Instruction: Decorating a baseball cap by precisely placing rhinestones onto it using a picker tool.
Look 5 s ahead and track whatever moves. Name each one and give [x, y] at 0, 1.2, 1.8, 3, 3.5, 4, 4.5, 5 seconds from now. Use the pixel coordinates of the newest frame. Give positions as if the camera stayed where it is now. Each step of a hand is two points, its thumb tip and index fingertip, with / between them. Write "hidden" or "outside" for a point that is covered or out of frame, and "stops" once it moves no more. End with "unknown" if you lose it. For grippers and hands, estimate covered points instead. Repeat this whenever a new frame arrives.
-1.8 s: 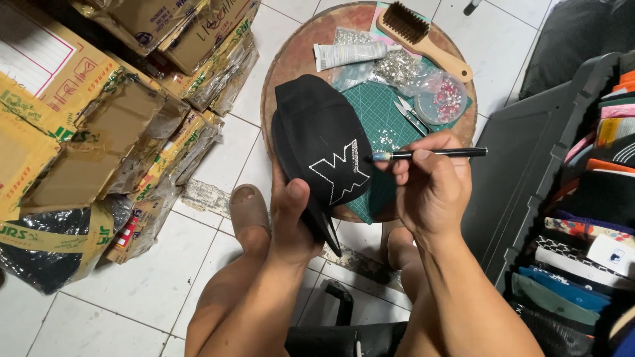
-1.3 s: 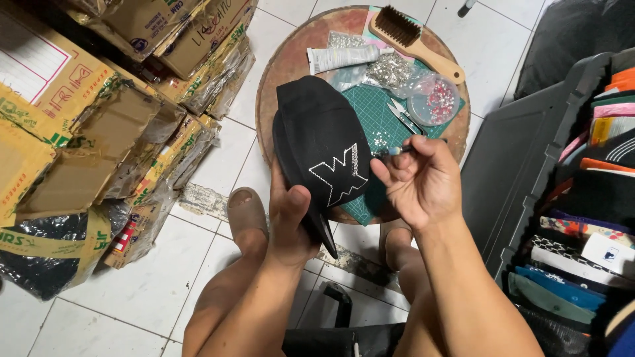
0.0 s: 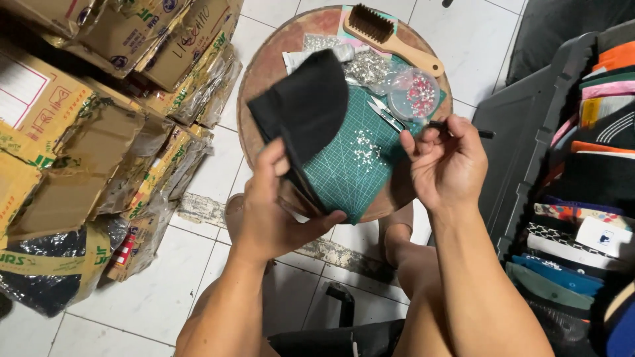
black baseball cap: [300, 114] [282, 146] [285, 149] [248, 132] stops
black rhinestone picker pen with blue tip: [454, 128] [369, 165] [371, 158] [412, 132] [401, 136] [411, 137] [412, 137] [413, 143]
left hand: [342, 215]/[295, 135] [269, 184]/[268, 124] [271, 185]/[268, 121] [213, 178]/[223, 132] [214, 173]/[225, 128] [213, 173]/[226, 130] stops
right hand: [457, 118]/[455, 125] [340, 164]/[342, 171] [342, 159]/[344, 163] [401, 134]/[390, 126] [387, 137]/[387, 131] [393, 140]/[391, 137] [395, 141]/[392, 139] [396, 148]/[391, 144]

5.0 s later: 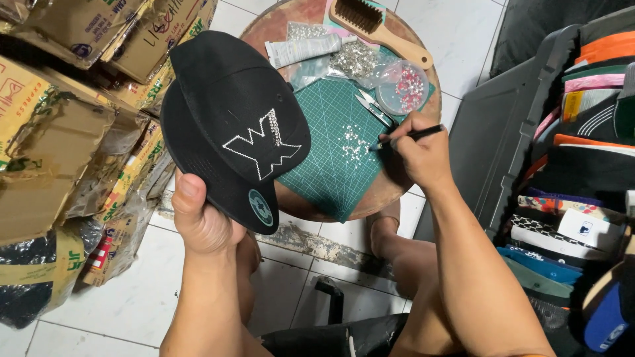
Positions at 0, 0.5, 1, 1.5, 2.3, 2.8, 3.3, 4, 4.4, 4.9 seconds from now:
black baseball cap: [234, 123] [236, 122] [236, 122] [238, 122] [246, 129] [289, 159] [298, 164] stops
black rhinestone picker pen with blue tip: [408, 138] [404, 143] [403, 142] [402, 143] [417, 132] [406, 137] [393, 148] [384, 155] stops
left hand: [196, 172]/[211, 130] [197, 170]/[215, 132] [196, 169]/[214, 130] [201, 170]/[213, 124] [223, 188]/[220, 105] [296, 172]/[271, 138] [279, 158]/[281, 143] stops
right hand: [391, 143]/[385, 138] [386, 146]/[382, 142] [385, 146]/[381, 143] [387, 146]/[379, 143] [430, 121]/[420, 124] [416, 129]/[402, 129] [388, 144]/[383, 142] [363, 155]/[361, 154] stops

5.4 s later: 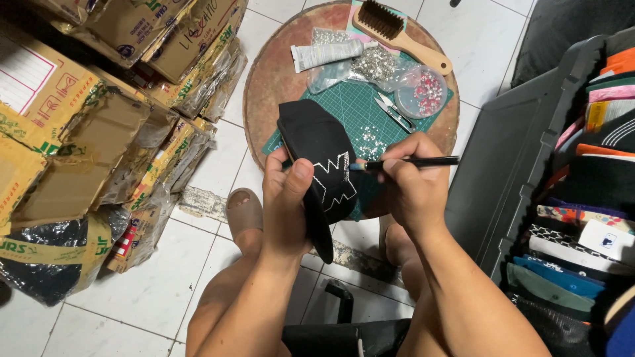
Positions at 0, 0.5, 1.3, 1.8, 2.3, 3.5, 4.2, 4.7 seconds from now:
black baseball cap: [317, 165] [315, 153] [312, 147] stops
black rhinestone picker pen with blue tip: [405, 164] [423, 182] [402, 187] [410, 182] [402, 185] [408, 182] [408, 188] [397, 187]
left hand: [307, 157]/[305, 145] [281, 191]/[282, 127] [304, 199]/[299, 129] [304, 197]/[299, 128] [300, 194]/[298, 129] [292, 184]/[295, 125] [273, 181]/[287, 130] [285, 191]/[280, 129]
right hand: [384, 160]/[383, 159] [403, 181]/[406, 176] [375, 181]/[377, 178] [384, 178]/[385, 175] [375, 180]/[379, 179] [383, 177]/[383, 174] [379, 183]/[383, 179] [369, 182]/[372, 178]

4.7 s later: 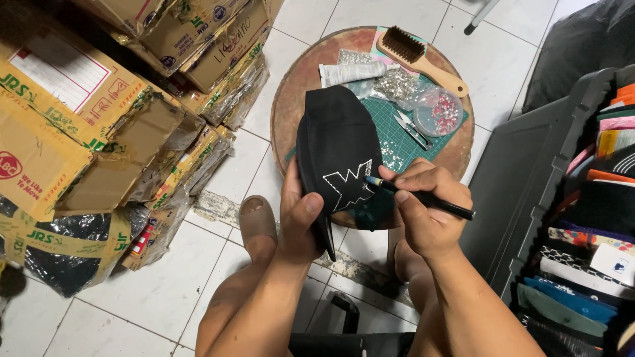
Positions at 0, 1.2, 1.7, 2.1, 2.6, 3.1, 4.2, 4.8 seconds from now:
black baseball cap: [337, 157] [336, 158] [337, 158] [337, 159] [338, 159] [337, 157] [311, 138] [288, 130]
black rhinestone picker pen with blue tip: [420, 197] [428, 190] [420, 198] [427, 197] [421, 202] [444, 194] [485, 161] [463, 157]
left hand: [315, 195]/[310, 137] [313, 195]/[310, 136] [312, 196]/[313, 136] [311, 197]/[317, 138] [310, 197]/[317, 141] [308, 196]/[309, 136] [273, 193]/[300, 148] [258, 188]/[269, 137]
right hand: [393, 191]/[395, 188] [405, 186]/[407, 183] [392, 192]/[395, 189] [402, 192]/[404, 189] [393, 192]/[394, 191] [424, 191]/[423, 184] [478, 158]/[483, 146] [443, 152]/[446, 150]

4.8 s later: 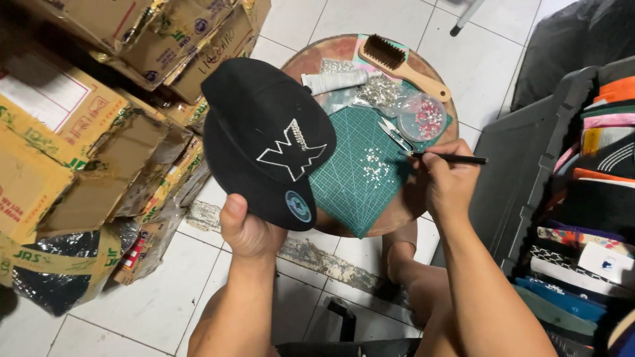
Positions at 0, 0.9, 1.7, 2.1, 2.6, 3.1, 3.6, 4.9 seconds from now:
black baseball cap: [268, 139] [261, 140] [260, 141] [258, 144] [263, 144] [265, 144] [269, 143] [328, 191]
black rhinestone picker pen with blue tip: [447, 158] [420, 161] [416, 158] [412, 160] [411, 159] [409, 161] [409, 160] [423, 184]
left hand: [240, 198]/[250, 146] [218, 200]/[246, 153] [214, 202]/[240, 153] [214, 202]/[237, 155] [220, 202]/[242, 153] [220, 202]/[241, 151] [226, 202]/[247, 154] [309, 197]/[312, 164]
right hand: [427, 154]/[431, 152] [404, 165]/[403, 160] [403, 160]/[403, 155] [399, 160]/[399, 156] [397, 160]/[397, 155] [396, 162]/[396, 158] [396, 162]/[397, 157] [420, 184]/[415, 179]

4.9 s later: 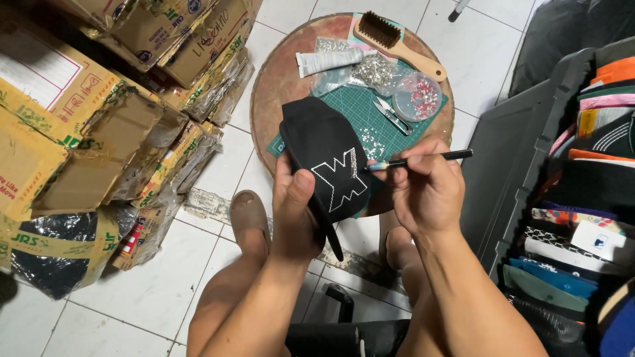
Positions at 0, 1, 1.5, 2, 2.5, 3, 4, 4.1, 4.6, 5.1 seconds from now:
black baseball cap: [324, 165] [326, 164] [325, 163] [332, 150] stops
black rhinestone picker pen with blue tip: [419, 161] [411, 166] [416, 165] [436, 204] [415, 224] [416, 218] [418, 211] [418, 211] [428, 205] [418, 206]
left hand: [306, 169]/[308, 139] [313, 166]/[312, 139] [315, 169]/[314, 138] [315, 215]/[313, 136] [325, 227]/[308, 128] [330, 225]/[314, 129] [318, 213]/[302, 131] [316, 214]/[302, 131] [316, 210]/[306, 134] [317, 207]/[305, 134]
right hand: [416, 161]/[411, 156] [391, 166]/[394, 164] [399, 165]/[400, 162] [409, 200]/[415, 192] [386, 200]/[391, 205] [387, 200]/[392, 200] [389, 198]/[391, 196] [389, 198]/[391, 196] [404, 193]/[404, 190] [389, 194]/[393, 194]

